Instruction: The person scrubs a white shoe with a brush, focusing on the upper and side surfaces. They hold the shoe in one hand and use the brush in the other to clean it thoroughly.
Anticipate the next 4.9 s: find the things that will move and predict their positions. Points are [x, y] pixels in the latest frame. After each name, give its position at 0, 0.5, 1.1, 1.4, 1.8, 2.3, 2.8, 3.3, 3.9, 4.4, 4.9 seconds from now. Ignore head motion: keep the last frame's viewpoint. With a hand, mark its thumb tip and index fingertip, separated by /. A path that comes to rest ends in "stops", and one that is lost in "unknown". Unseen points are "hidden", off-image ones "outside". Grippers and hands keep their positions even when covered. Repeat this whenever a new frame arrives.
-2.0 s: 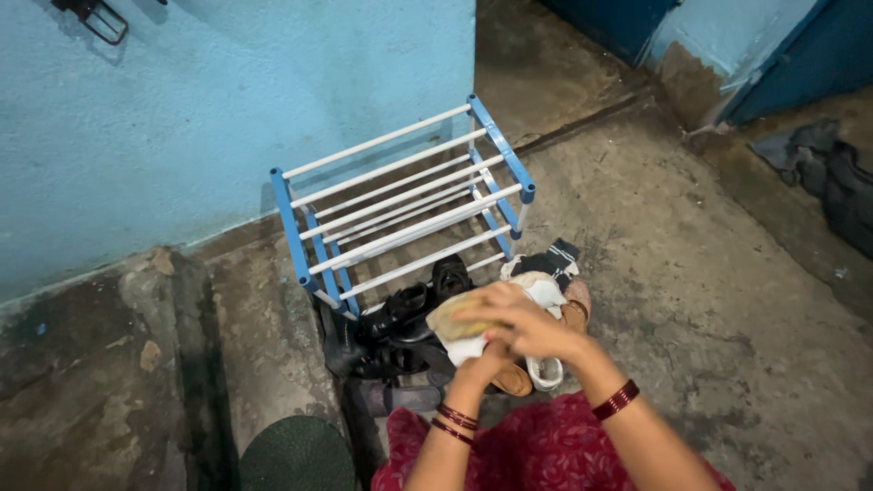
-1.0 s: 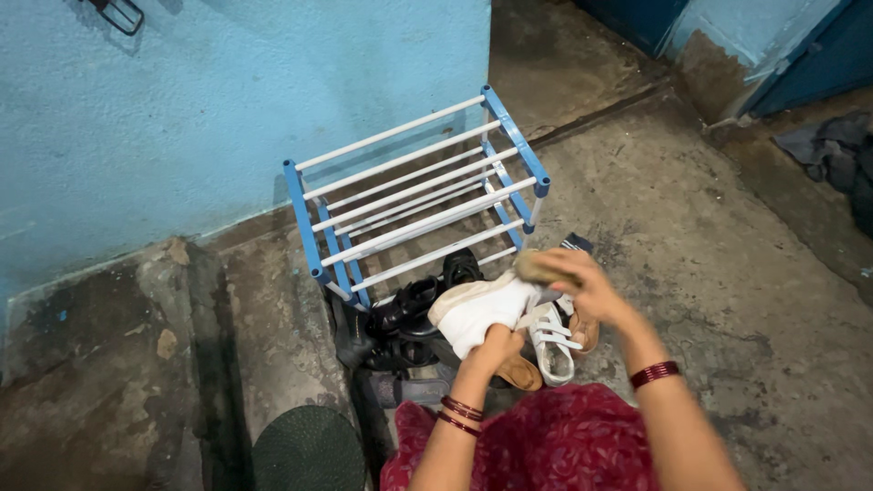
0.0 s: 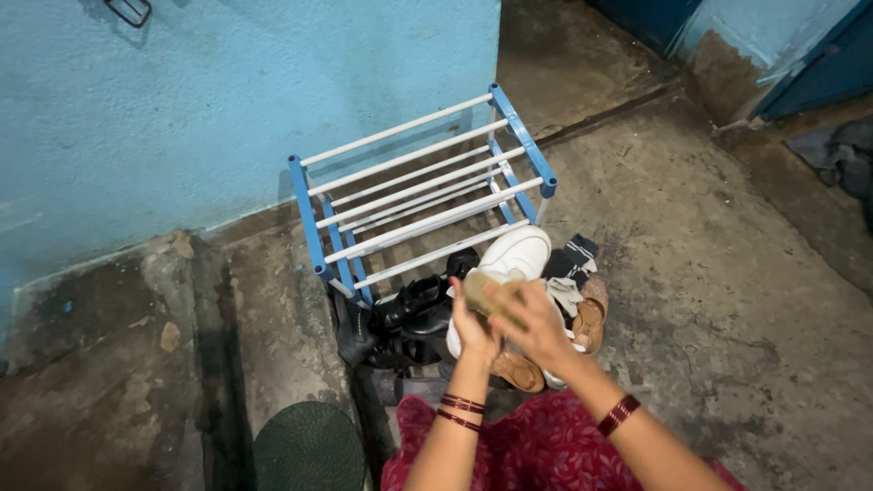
white velcro sneaker: [501, 277] [497, 279] [494, 270] [473, 263] [483, 261] [505, 276] [469, 265] [489, 281] [500, 286] [496, 290] [487, 303]
wooden shoe brush: [491, 299] [540, 268] [537, 288] [504, 355] [524, 299] [555, 259] [485, 297] [514, 286] [544, 264] [567, 254] [528, 266]
left hand: [450, 282]/[483, 274] [463, 283]/[482, 268] [474, 286]/[483, 269] [451, 285]/[461, 264] [463, 283]/[472, 264] [486, 283]/[498, 269] [441, 274]/[467, 265] [484, 280]/[505, 274] [485, 280]/[504, 272] [465, 283]/[482, 277] [473, 289]/[495, 282]
right hand: [494, 316]/[488, 285] [529, 284]/[548, 252] [532, 282]/[547, 262] [505, 345]/[516, 325] [518, 295]/[529, 277] [549, 262]/[574, 240] [481, 317]/[488, 282] [507, 302]/[517, 269] [534, 279]/[550, 249] [555, 268]/[570, 238] [522, 285]/[524, 253]

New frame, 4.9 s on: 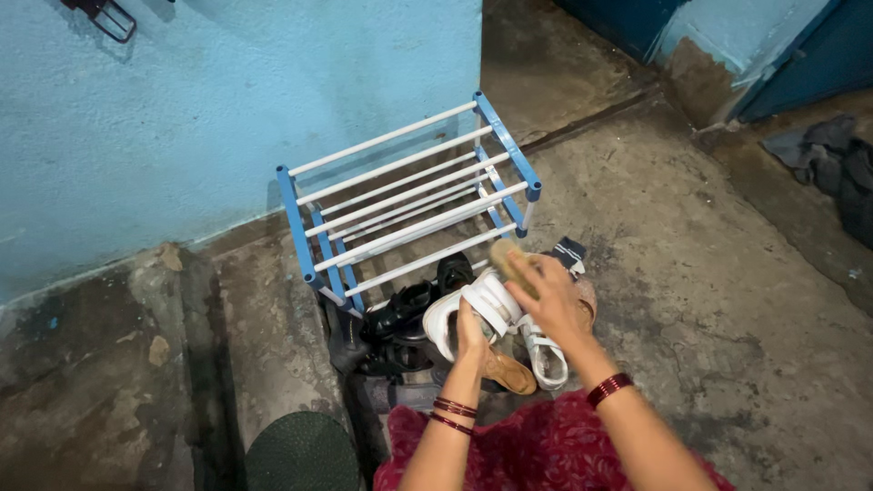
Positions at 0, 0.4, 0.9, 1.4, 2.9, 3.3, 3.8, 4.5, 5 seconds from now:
white velcro sneaker: [477, 306] [468, 303] [462, 299] [468, 282] [459, 314] [470, 301] [471, 268] [492, 265] [499, 266]
wooden shoe brush: [514, 267] [520, 280] [503, 289] [480, 307] [504, 291] [536, 273] [536, 269] [545, 267] [549, 264]
left hand: [463, 293]/[485, 285] [499, 300]/[492, 295] [454, 281]/[458, 283] [422, 290]/[461, 277] [468, 289]/[488, 290] [513, 297]/[505, 307] [507, 325]/[514, 313] [510, 334]/[512, 333] [512, 335]/[515, 333]
right hand: [509, 286]/[511, 255] [516, 289]/[518, 261] [502, 307]/[498, 273] [481, 328]/[478, 295] [498, 313]/[506, 278] [526, 282]/[541, 255] [526, 285]/[538, 252] [536, 279]/[547, 250] [541, 278]/[547, 248]

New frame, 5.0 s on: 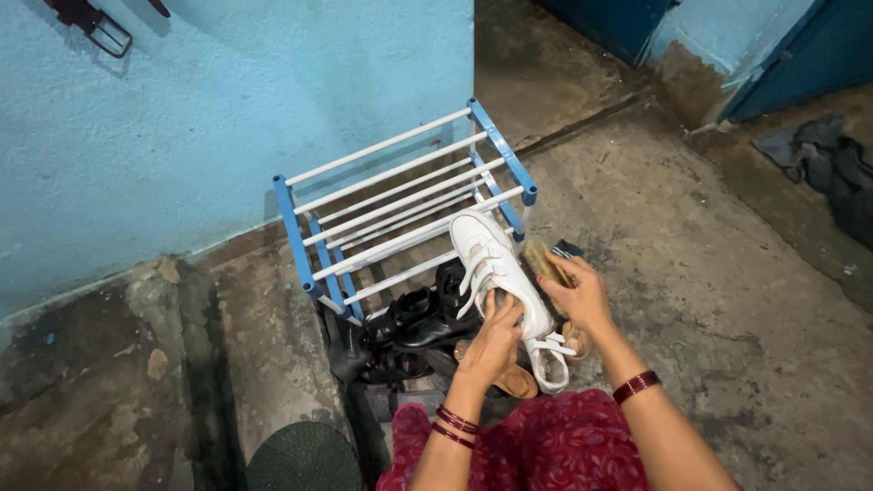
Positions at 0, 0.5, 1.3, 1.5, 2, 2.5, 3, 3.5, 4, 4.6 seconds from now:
white velcro sneaker: [498, 270] [481, 275] [472, 304] [489, 301] [484, 280] [481, 279] [497, 282] [486, 282] [472, 292] [466, 293]
wooden shoe brush: [547, 267] [550, 268] [507, 288] [531, 269] [490, 300] [482, 311] [506, 310] [483, 306] [501, 295] [493, 297]
left hand: [512, 338]/[515, 336] [506, 327]/[507, 323] [497, 311]/[501, 300] [476, 306]/[481, 301] [445, 285]/[477, 279] [437, 286]/[473, 276] [457, 289]/[490, 276] [441, 291]/[473, 280] [441, 289]/[478, 289] [436, 288]/[473, 280]
right hand: [539, 281]/[545, 251] [539, 284]/[550, 251] [503, 309]/[511, 273] [518, 290]/[531, 256] [486, 320]/[494, 282] [481, 332]/[489, 295] [498, 327]/[513, 291] [479, 326]/[487, 290] [492, 312]/[508, 278] [484, 316]/[499, 281]

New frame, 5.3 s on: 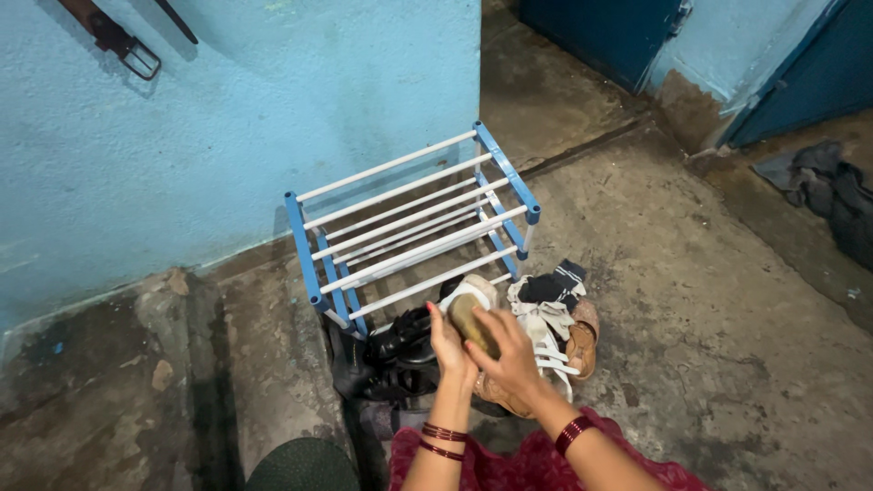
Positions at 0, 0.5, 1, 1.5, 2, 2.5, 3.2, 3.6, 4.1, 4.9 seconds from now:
white velcro sneaker: [471, 299] [472, 311] [480, 315] [477, 315] [475, 301] [480, 303] [478, 302] [474, 312] [478, 314] [470, 312]
wooden shoe brush: [473, 325] [498, 305] [525, 292] [519, 293] [479, 322] [482, 325] [483, 323] [507, 302] [521, 291] [504, 307]
left hand: [427, 308]/[461, 296] [442, 305]/[474, 297] [448, 307]/[480, 298] [446, 309]/[480, 298] [434, 309]/[467, 298] [441, 310]/[473, 300] [438, 310]/[466, 299] [444, 303]/[472, 304] [449, 308]/[486, 298] [445, 307]/[475, 296]
right hand: [472, 343]/[480, 309] [490, 321]/[503, 289] [513, 305]/[531, 277] [510, 307]/[527, 277] [477, 339]/[486, 305] [479, 343]/[489, 308] [481, 342]/[490, 306] [495, 319]/[512, 287] [507, 307]/[526, 277] [495, 322]/[510, 289]

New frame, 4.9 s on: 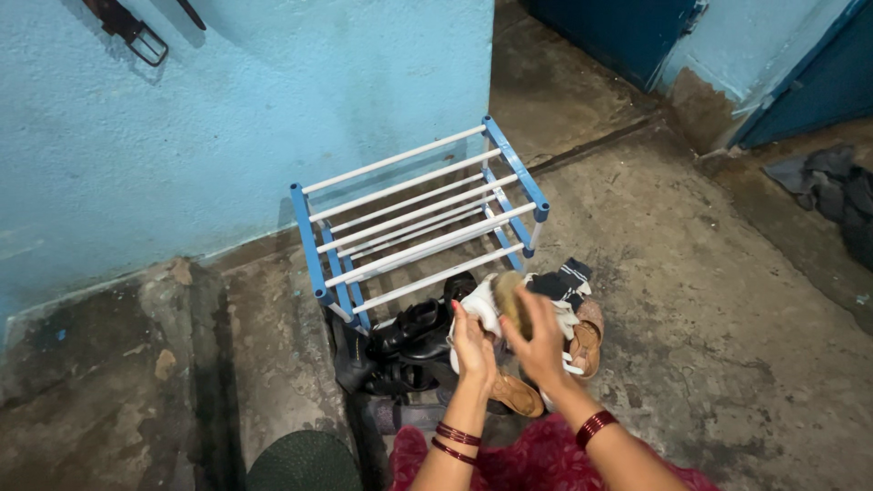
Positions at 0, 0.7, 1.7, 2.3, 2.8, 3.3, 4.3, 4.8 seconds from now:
wooden shoe brush: [513, 306] [498, 314] [536, 284] [533, 287] [503, 305] [486, 319] [519, 296] [541, 285]
right hand: [503, 320]/[519, 287] [490, 332]/[504, 298] [523, 300]/[542, 271] [521, 302]/[539, 272] [499, 322]/[511, 288] [486, 335]/[491, 303] [510, 311]/[526, 279] [527, 299]/[546, 270]

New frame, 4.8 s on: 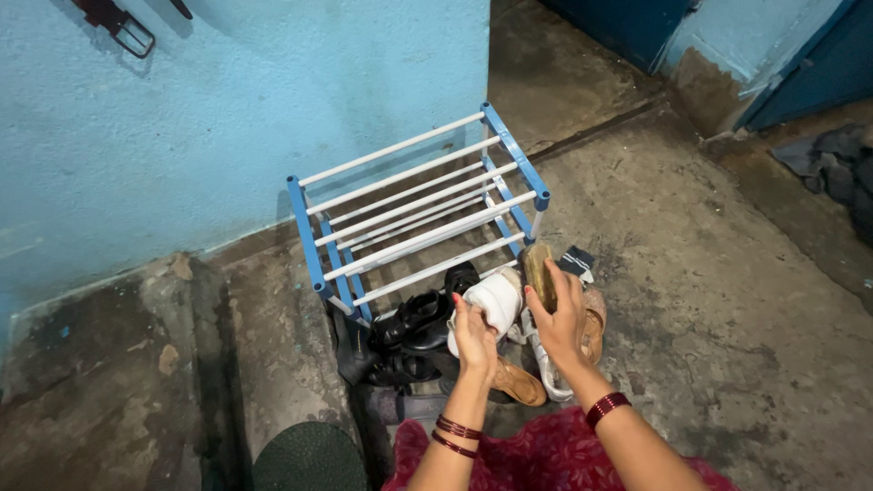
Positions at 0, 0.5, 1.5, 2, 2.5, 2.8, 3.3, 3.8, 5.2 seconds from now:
white velcro sneaker: [490, 304] [486, 300] [448, 320] [495, 340] [492, 322] [490, 318] [504, 295] [494, 291] [478, 309]
wooden shoe brush: [540, 277] [535, 277] [494, 308] [518, 309] [529, 304] [532, 290] [537, 288] [520, 299] [520, 285]
left hand: [454, 300]/[489, 286] [447, 299]/[480, 287] [451, 291]/[470, 315] [497, 308]/[484, 336] [541, 352]/[521, 361] [545, 348]/[522, 352] [513, 319]/[520, 311] [481, 315]/[491, 312] [434, 301]/[465, 290]
right hand: [526, 291]/[545, 262] [521, 293]/[540, 263] [491, 327]/[500, 292] [519, 310]/[516, 293] [519, 305]/[528, 285] [519, 316]/[536, 274] [522, 309]/[553, 265] [511, 322]/[535, 277] [514, 305]/[522, 272]

